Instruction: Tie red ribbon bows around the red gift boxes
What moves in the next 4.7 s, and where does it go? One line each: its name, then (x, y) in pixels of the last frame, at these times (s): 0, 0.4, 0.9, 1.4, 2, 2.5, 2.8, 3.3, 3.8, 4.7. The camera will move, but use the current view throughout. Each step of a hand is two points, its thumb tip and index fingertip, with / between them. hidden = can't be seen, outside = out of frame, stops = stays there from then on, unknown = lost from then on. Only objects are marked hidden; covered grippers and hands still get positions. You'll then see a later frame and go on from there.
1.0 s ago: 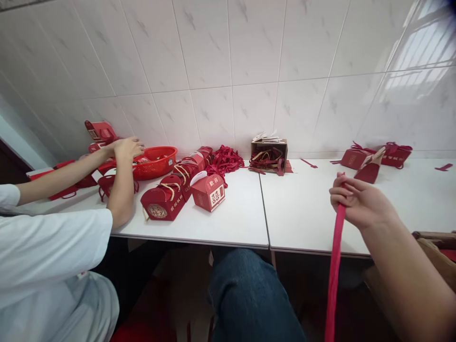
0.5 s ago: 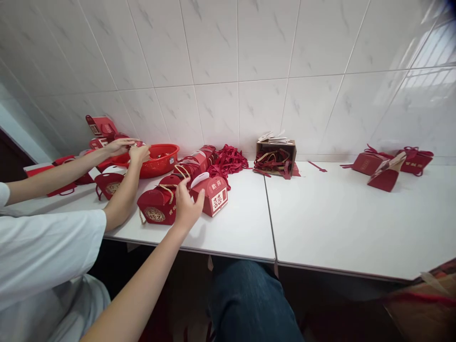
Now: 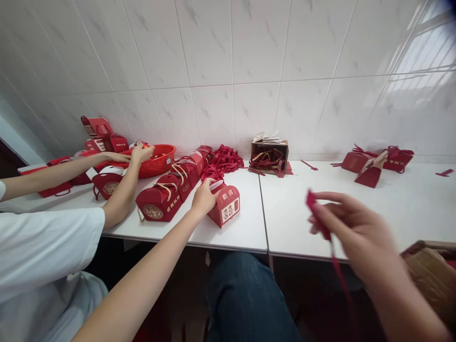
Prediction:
red gift box with cream label: (224, 205) (252, 229) (249, 232) (248, 232) (247, 227) (242, 229) (242, 230) (243, 231) (243, 231) (248, 233)
red satin ribbon: (329, 239) (286, 251) (276, 246) (283, 252) (292, 226) (260, 233) (258, 233) (260, 233) (261, 232) (241, 207)
left hand: (224, 189)/(217, 183) (253, 208)/(242, 189) (249, 206)/(250, 201) (247, 199)/(252, 201) (237, 211)/(232, 190) (230, 203)/(228, 199) (228, 205)/(227, 201) (227, 208)/(225, 202) (228, 210)/(225, 203) (202, 201)/(203, 191)
right hand: (311, 205)/(308, 199) (271, 224)/(272, 215) (259, 216)/(263, 206) (261, 204)/(266, 191) (344, 176)/(326, 187) (239, 202)/(241, 212) (238, 204)/(240, 212) (239, 208)/(242, 217) (238, 207)/(240, 211) (259, 192)/(256, 193)

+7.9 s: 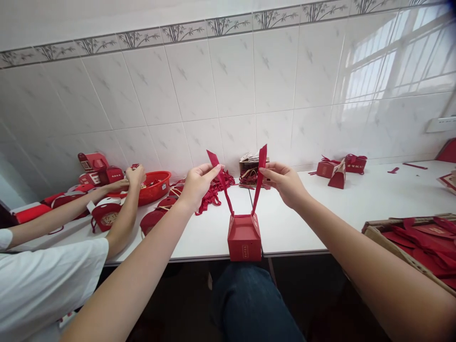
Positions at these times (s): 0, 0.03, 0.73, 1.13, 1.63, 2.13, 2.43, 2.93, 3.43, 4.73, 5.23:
red gift box with cream label: (244, 239) (244, 239) (244, 239) (244, 239) (244, 239) (244, 239) (244, 239) (245, 240) (245, 240) (241, 236) (319, 173)
red satin ribbon: (255, 199) (255, 199) (243, 177) (241, 186) (243, 189) (244, 222) (244, 223) (245, 223) (243, 220) (323, 163) (323, 163)
left hand: (224, 166)/(225, 167) (226, 164)/(226, 166) (243, 172)/(234, 164) (237, 184)/(238, 175) (230, 187)/(228, 173) (209, 228)/(207, 224) (235, 221)/(229, 223) (226, 226)/(222, 231) (239, 221)/(244, 216) (214, 211)/(217, 205) (218, 228)/(215, 222)
right hand: (260, 169)/(261, 171) (259, 169)/(260, 171) (247, 174)/(243, 174) (248, 180)/(244, 184) (260, 186)/(256, 188) (285, 216)/(287, 211) (256, 221)/(252, 216) (264, 224)/(271, 230) (243, 221)/(246, 228) (252, 249)/(250, 210) (293, 218)/(302, 212)

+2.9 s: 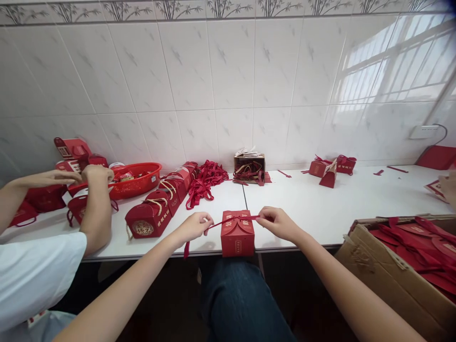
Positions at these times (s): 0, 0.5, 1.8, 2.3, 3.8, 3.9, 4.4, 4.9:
red gift box with cream label: (238, 235) (238, 235) (231, 235) (315, 173) stops
red satin ribbon: (238, 219) (235, 216) (317, 163) stops
red gift box with gold rope handles: (146, 220) (146, 220) (146, 220) (146, 220) (221, 211) (227, 209) (253, 201) (253, 201)
red gift box with red cord handles: hidden hidden (177, 185) (177, 185) (177, 185) (177, 185) (192, 188) (174, 216)
left hand: (218, 222)/(213, 227) (232, 216)/(237, 212) (206, 206)/(210, 200) (210, 223)/(207, 217) (211, 230)/(213, 214) (219, 218)/(216, 200) (202, 189)/(192, 185) (183, 223)/(166, 210)
right hand: (257, 221)/(264, 227) (236, 217)/(239, 224) (244, 245)/(243, 205) (285, 215)/(293, 209) stops

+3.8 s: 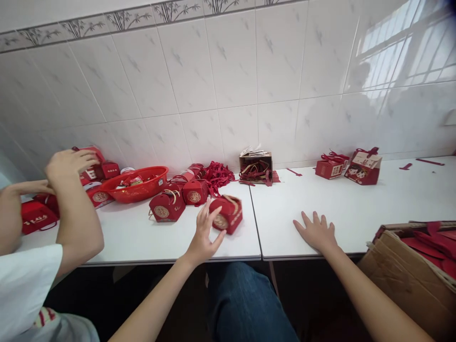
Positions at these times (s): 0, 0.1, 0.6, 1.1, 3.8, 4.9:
red gift box with gold rope handles: (227, 214) (233, 211) (260, 202) stops
red gift box with red cord handles: (195, 192) (195, 192) (197, 190) (179, 220) (151, 232) (151, 232)
left hand: (216, 235)/(217, 217) (224, 222)/(220, 203) (208, 191)/(198, 187) (187, 227)/(171, 215) unknown

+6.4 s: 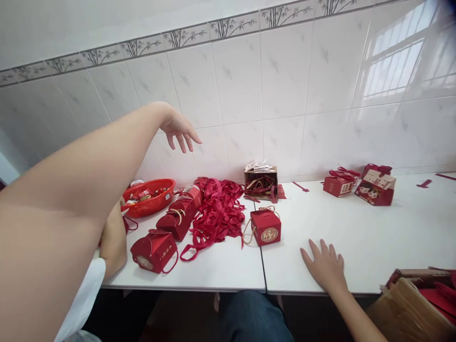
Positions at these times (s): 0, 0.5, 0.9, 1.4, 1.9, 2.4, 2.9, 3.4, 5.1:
red gift box with gold rope handles: (266, 227) (265, 225) (254, 233) (254, 235) (249, 243) stops
red satin ribbon: hidden hidden hidden hidden hidden hidden (194, 249) (218, 311) (365, 248)
left hand: (202, 144)/(198, 145) (218, 266)/(215, 251) (216, 270)/(215, 257) (217, 270)/(216, 257) (217, 270)/(216, 257) (218, 271)/(217, 258) (196, 252)/(197, 249) (217, 321)/(220, 322) (214, 279)/(214, 281)
right hand: (304, 250)/(312, 240) (275, 229)/(283, 220) (265, 228)/(272, 216) (258, 239)/(260, 226) (280, 249)/(289, 239) (279, 250)/(280, 244) (274, 258)/(272, 249) (224, 289)/(222, 298) outside

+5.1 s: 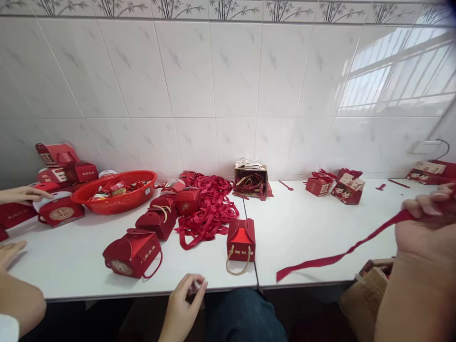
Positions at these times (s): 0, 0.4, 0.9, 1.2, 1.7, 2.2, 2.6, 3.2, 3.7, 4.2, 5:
red gift box with gold rope handles: (241, 239) (243, 235) (248, 253) (251, 253) (251, 254) (250, 255) (251, 257) (249, 256) (248, 263) (250, 263) (247, 257)
red satin ribbon: (356, 245) (292, 255) (278, 258) (281, 260) (277, 259) (275, 263) (273, 261) (330, 244) (257, 261) (256, 260) (255, 239)
left hand: (206, 282)/(205, 284) (236, 232)/(232, 222) (240, 252)/(233, 229) (246, 243)/(251, 235) (250, 240)/(253, 239) (250, 242)/(254, 239) (248, 236)/(252, 238) (236, 239)/(236, 237) (234, 242)/(231, 237) (235, 244)/(229, 230) (229, 233)/(229, 234)
right hand: (446, 194)/(455, 205) (273, 224)/(279, 223) (260, 232)/(267, 229) (262, 237)/(267, 233) (257, 238)/(260, 233) (255, 238)/(258, 234) (256, 239)/(255, 224) (391, 220)/(394, 217) (239, 236)/(242, 242) (236, 236)/(236, 243) (262, 251)/(266, 258)

